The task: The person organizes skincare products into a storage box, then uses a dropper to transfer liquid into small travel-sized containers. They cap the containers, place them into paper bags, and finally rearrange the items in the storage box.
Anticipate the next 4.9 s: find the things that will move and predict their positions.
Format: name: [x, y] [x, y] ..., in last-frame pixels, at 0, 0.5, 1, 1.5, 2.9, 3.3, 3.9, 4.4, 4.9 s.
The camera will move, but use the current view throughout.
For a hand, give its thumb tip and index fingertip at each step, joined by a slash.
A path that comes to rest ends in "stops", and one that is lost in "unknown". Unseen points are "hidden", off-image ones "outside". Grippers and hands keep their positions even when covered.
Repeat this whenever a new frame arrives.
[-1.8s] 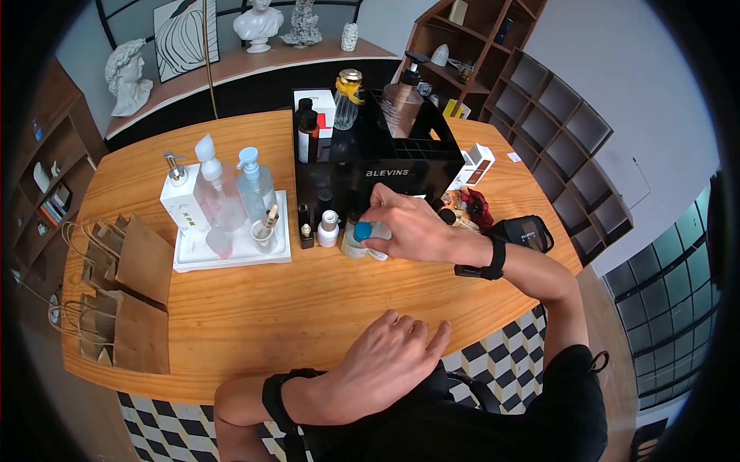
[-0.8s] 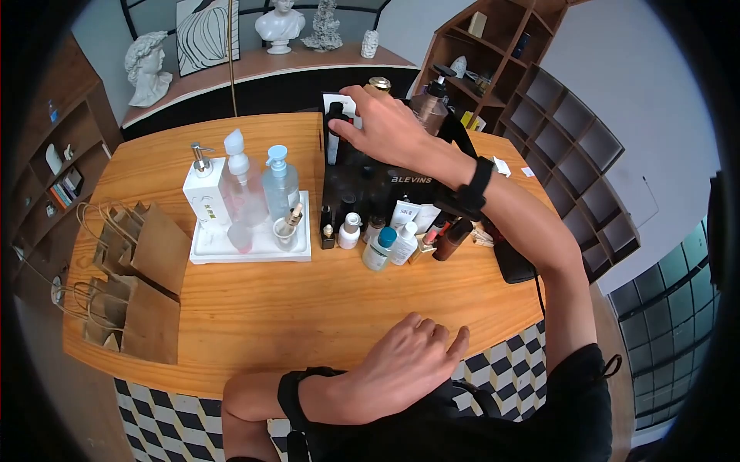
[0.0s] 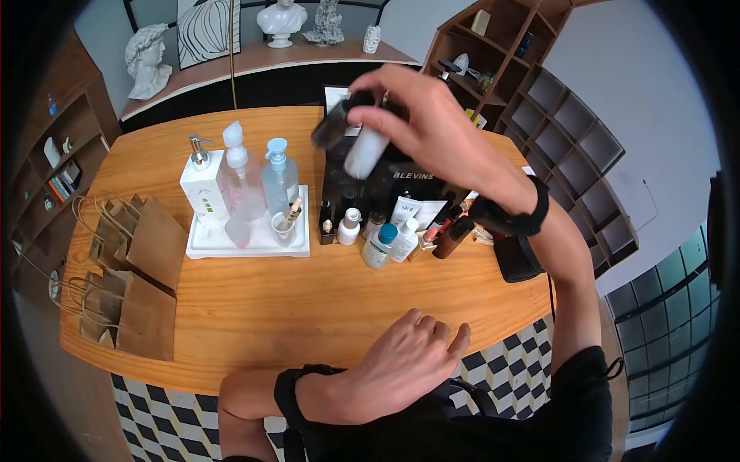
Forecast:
small dark bottle with black cap: [334, 125] [328, 248] stops
small amber bottle with white label and black cap: [368, 148] [361, 192] [356, 224] [353, 249] stops
glass bottle with gold cap and yellow ribbon: [383, 98] [383, 98] [383, 98] [383, 98] [404, 153] [390, 279] [374, 274] [384, 270] [384, 270]
right hand: [356, 121]/[358, 98] [338, 249]/[333, 231] [345, 247]/[333, 229] [351, 177]/[347, 162] [414, 139]/[409, 105] [398, 287]/[378, 266] [389, 276]/[371, 258] [395, 257]/[389, 234] [359, 123]/[361, 101]

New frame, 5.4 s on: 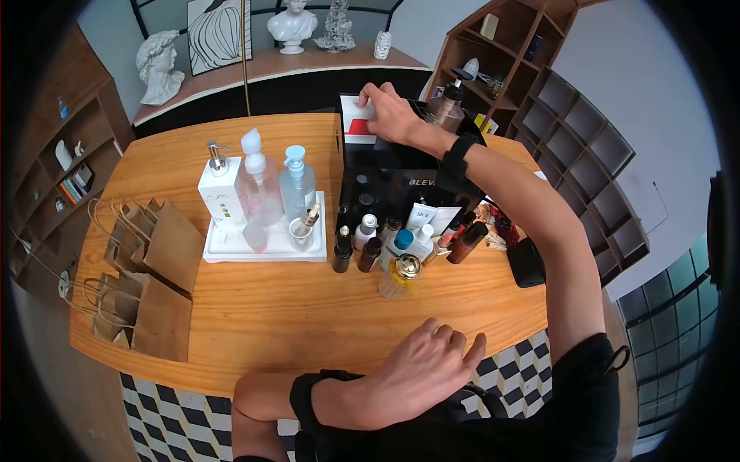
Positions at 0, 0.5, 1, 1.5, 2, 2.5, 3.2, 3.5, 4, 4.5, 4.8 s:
white box with red label: [358, 119] [370, 133] [378, 117] [345, 296] [355, 290] [357, 288] stops
translucent brown spray bottle with black trigger: [446, 107] [446, 107] [446, 107] [446, 107] [446, 107] [446, 107] [446, 118] [460, 115] [501, 253] [450, 271] [451, 266]
left hand: [443, 369]/[474, 333] [441, 370]/[473, 334] [441, 373]/[474, 336] [450, 383]/[479, 349] [451, 379]/[479, 345] [448, 376]/[477, 344] [443, 369]/[476, 338] [446, 369]/[477, 336] [443, 367]/[473, 337] [444, 370]/[473, 341] [444, 374]/[472, 344]
right hand: [369, 129]/[363, 102] [373, 144]/[381, 112] [386, 138]/[399, 108] [366, 314]/[355, 289] [363, 310]/[367, 286] [363, 304]/[379, 285] [435, 123]/[468, 92] [453, 115]/[485, 87] [494, 279]/[513, 212] [453, 293]/[467, 246] [473, 295]/[480, 266]

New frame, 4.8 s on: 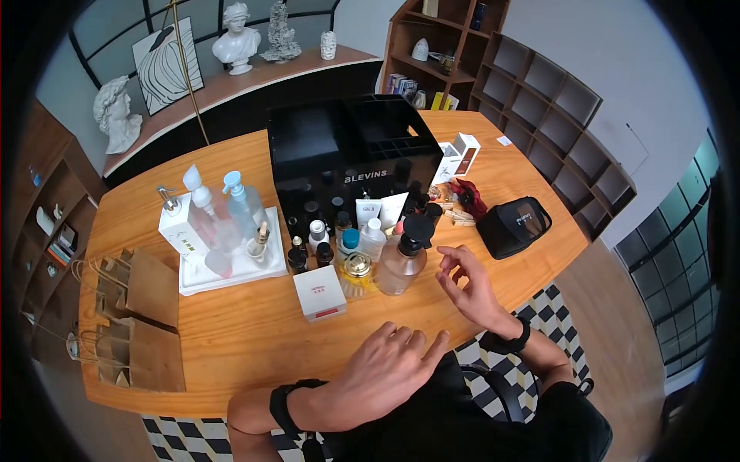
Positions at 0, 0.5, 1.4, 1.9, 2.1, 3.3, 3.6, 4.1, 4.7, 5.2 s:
small frosted squeeze tube with pink cap: [219, 263] [219, 263] [219, 263] [219, 263] [219, 263] [219, 264] [204, 298] [204, 309] [195, 308] [195, 308]
left hand: [411, 368]/[436, 334] [408, 372]/[434, 330] [391, 321]/[408, 276] [416, 335]/[420, 279] [441, 360]/[437, 285] [218, 266]/[202, 252] [205, 300]/[191, 287] [201, 313]/[193, 300] [197, 303]/[186, 288] [261, 265]/[238, 240]
right hand: [437, 280]/[438, 249] [426, 289]/[424, 283] [353, 417]/[333, 403] [379, 382]/[367, 361] [403, 367]/[380, 364] [400, 391]/[389, 377] [368, 383]/[365, 359] [361, 382]/[339, 358] [372, 372]/[339, 357] [369, 380]/[340, 358]

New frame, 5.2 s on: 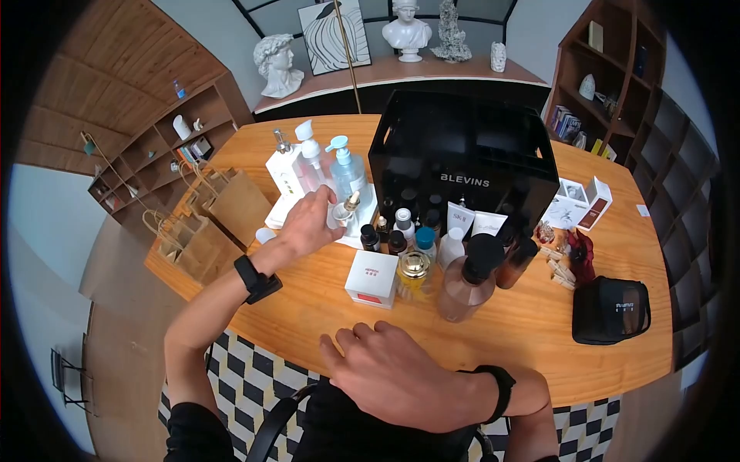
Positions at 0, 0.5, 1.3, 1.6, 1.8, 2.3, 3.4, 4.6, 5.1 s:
small clear container with funnel and dropper: [345, 214] [343, 214] [311, 247] stops
left hand: [340, 229]/[328, 199] [347, 222]/[330, 200] [312, 255]/[298, 232] [307, 259]/[293, 236] [302, 258]/[286, 242] [333, 326]/[331, 292] [378, 407]/[417, 398] [369, 412]/[404, 393] [396, 456]/[433, 421]
right hand: [345, 376]/[336, 339] [349, 376]/[334, 341] [339, 381]/[334, 344] [340, 382]/[335, 345] [342, 379]/[347, 348] [337, 352]/[343, 319] [375, 430]/[367, 412] [371, 446]/[355, 421] [406, 409]/[394, 380]

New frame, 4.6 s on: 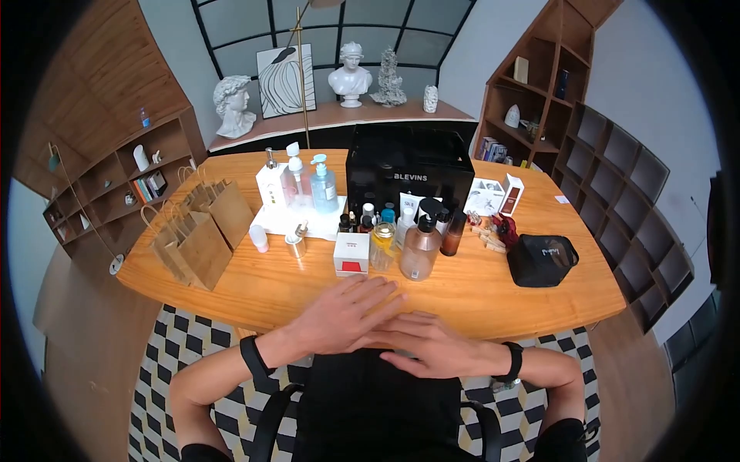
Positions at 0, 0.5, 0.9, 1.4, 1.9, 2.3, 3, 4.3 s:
left hand: [376, 336]/[403, 294] [412, 357]/[428, 330] [408, 339]/[407, 336] [401, 317]/[409, 315] [437, 313]/[448, 296] [431, 293]/[438, 275] [410, 297]/[405, 286] [409, 300]/[411, 292]
right hand: [387, 362]/[370, 334] [406, 317]/[393, 287] [392, 303]/[374, 281] [400, 307]/[386, 283] [409, 313]/[421, 294] [433, 304]/[432, 291] [440, 250]/[459, 219] [418, 265]/[433, 218]

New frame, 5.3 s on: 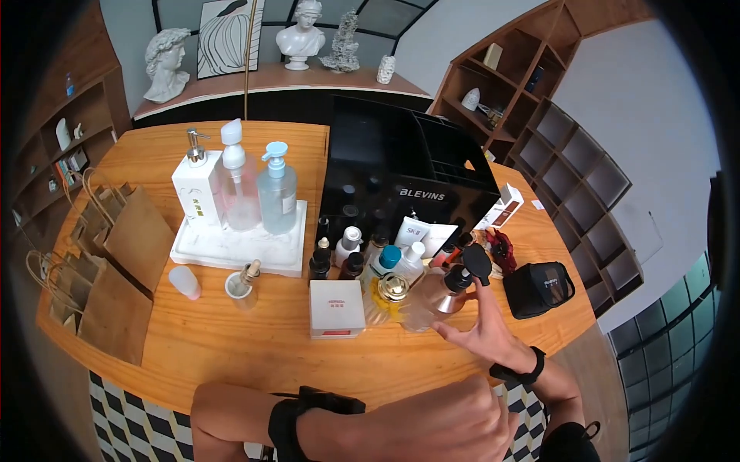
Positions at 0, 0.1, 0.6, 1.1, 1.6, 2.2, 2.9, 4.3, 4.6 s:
brown paper bag with handles: [114, 315] [114, 315] [114, 315] [114, 315] [118, 334] [209, 392] [242, 391] [201, 383] [205, 391]
left hand: [489, 425]/[468, 418] [494, 421]/[478, 413] [304, 411]/[309, 385] [99, 364]/[64, 322] [117, 376]/[107, 376] [221, 452]/[193, 451] [222, 428]/[199, 404] [180, 420]/[160, 384] [191, 414]/[168, 383]
right hand: [435, 326]/[461, 264] [450, 324]/[472, 287] [430, 383]/[454, 382] [355, 421]/[386, 412] [253, 405]/[257, 390] [242, 452]/[208, 419] [269, 440]/[250, 427] [191, 346]/[183, 330] [196, 350]/[188, 339]

